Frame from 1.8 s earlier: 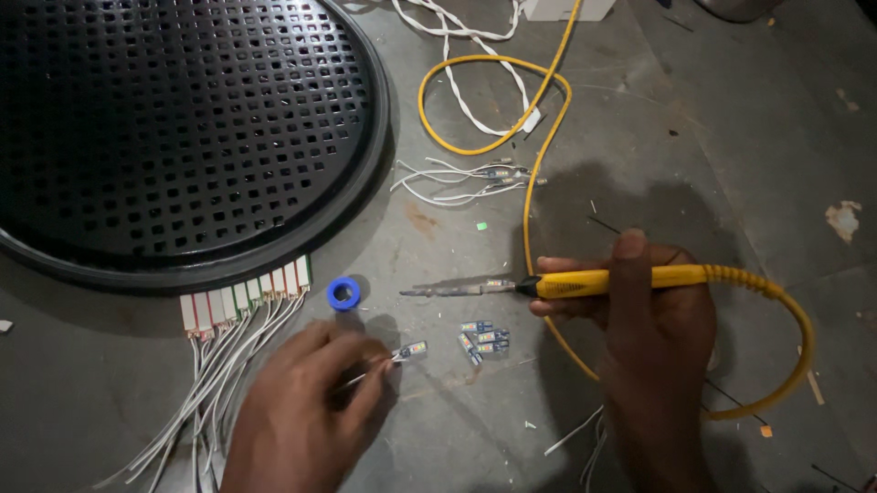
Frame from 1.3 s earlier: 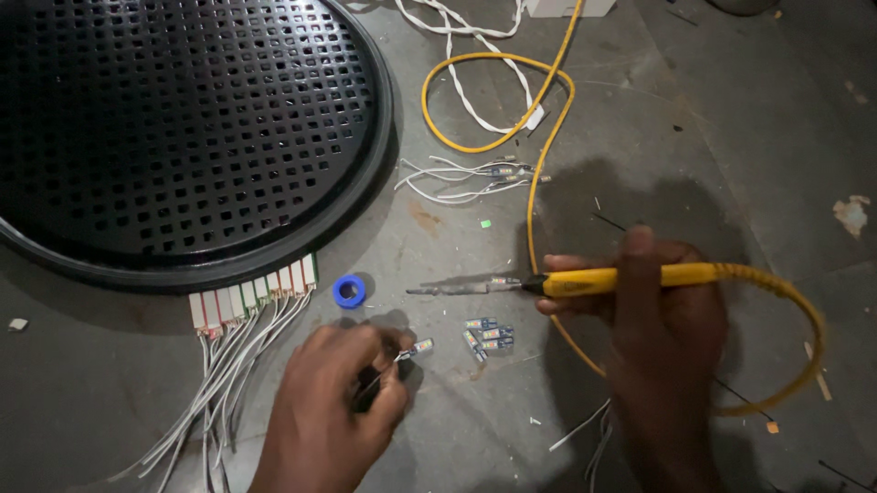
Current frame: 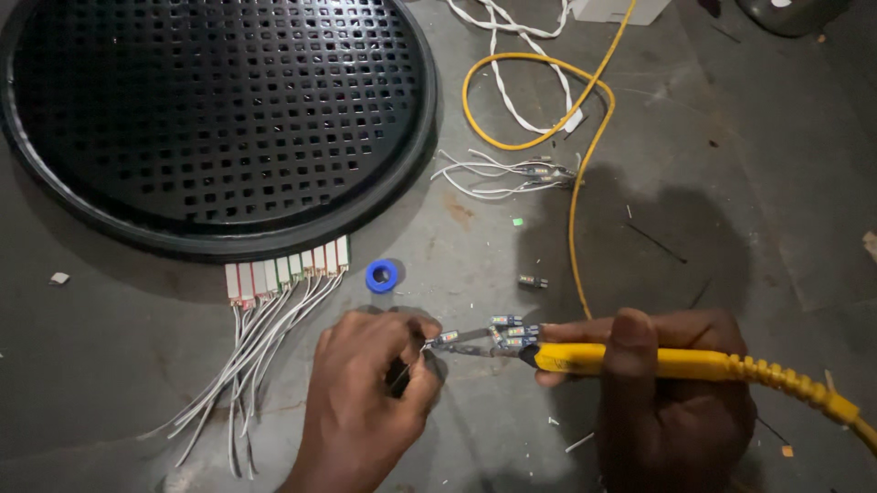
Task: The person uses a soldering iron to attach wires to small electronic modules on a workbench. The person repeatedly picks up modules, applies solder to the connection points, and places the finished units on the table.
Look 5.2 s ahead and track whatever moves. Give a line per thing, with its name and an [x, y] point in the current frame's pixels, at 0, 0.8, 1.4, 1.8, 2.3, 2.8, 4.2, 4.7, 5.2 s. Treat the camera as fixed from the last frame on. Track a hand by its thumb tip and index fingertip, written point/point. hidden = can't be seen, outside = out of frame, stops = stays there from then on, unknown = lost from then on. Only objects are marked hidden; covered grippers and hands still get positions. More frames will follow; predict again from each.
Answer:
yellow soldering iron: [570, 359] [561, 364] [557, 365] [556, 365] [555, 364] [559, 364] [608, 282] [585, 287] [550, 291]
small blue LED module: [447, 337] [447, 337] [447, 337] [447, 337] [447, 337] [447, 337] [475, 329] [475, 346] [460, 348]
left hand: [425, 364]/[409, 366] [419, 370]/[411, 367] [421, 368]/[410, 367] [419, 370]/[411, 367] [417, 371]/[409, 366] [419, 370]/[411, 364] [441, 353]/[430, 335] [442, 368]/[434, 345] [426, 354]/[424, 343]
right hand: [631, 320]/[632, 332] [602, 332]/[621, 333] [610, 333]/[624, 341] [587, 326]/[597, 327] [608, 336]/[624, 343] [624, 346]/[636, 350] [513, 372]/[524, 305] [495, 371]/[514, 337] [481, 363]/[486, 334]

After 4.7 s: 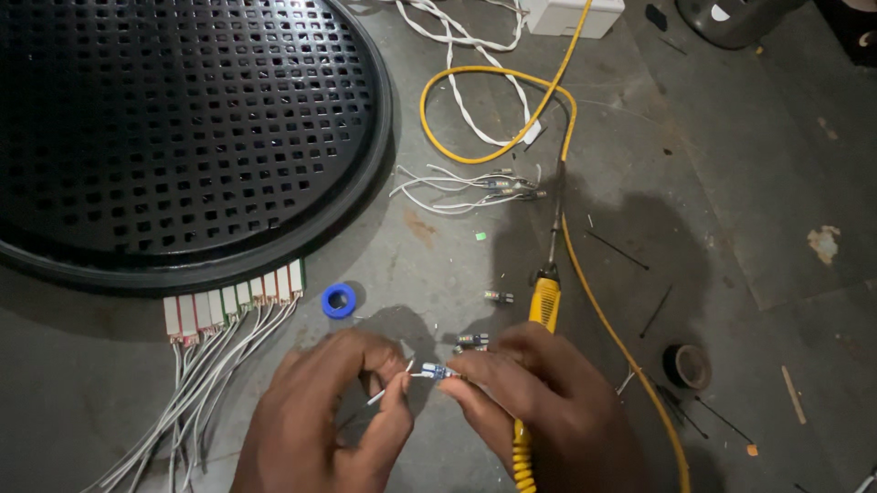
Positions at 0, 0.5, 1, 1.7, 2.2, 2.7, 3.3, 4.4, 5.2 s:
yellow soldering iron: [544, 307] [511, 311] [482, 315] [473, 314] [479, 312] [472, 316] [518, 286] [520, 305] [540, 307]
small blue LED module: [438, 371] [425, 373] [406, 382] [401, 384] [408, 380] [403, 382] [413, 381] stops
short white wire leads: [382, 392] [367, 389] [360, 398] [371, 389] [368, 394] [362, 409] hidden hidden hidden
left hand: [400, 401]/[390, 377] [387, 384]/[385, 372] [387, 396]/[377, 378] [386, 407]/[380, 379] [382, 405]/[376, 383] [383, 407]/[374, 382] [387, 407]/[374, 387] stops
right hand: [457, 400]/[473, 365] [442, 392]/[446, 361] [422, 403]/[421, 371] [409, 392]/[411, 368] [415, 394]/[416, 358] [413, 401]/[415, 370] [485, 370]/[474, 298] [569, 258]/[532, 285] [596, 259]/[551, 287]

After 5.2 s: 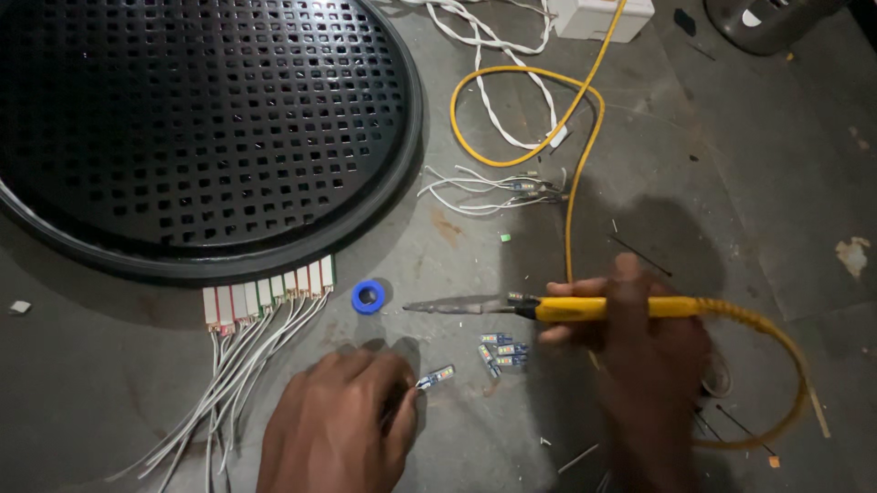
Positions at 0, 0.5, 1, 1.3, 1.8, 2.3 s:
yellow soldering iron: [570, 310] [598, 339] [563, 405] [538, 405] [535, 408] [530, 414]
left hand: [410, 401]/[399, 388] [413, 401]/[397, 390] [412, 401]/[399, 388] [410, 399]/[398, 385] [406, 401]/[397, 390] [409, 403]/[408, 365]
right hand: [629, 264]/[581, 290] [674, 291]/[619, 316] [634, 364]/[595, 379] [596, 356]/[569, 369] [593, 370]/[566, 383] [558, 408]/[554, 407]

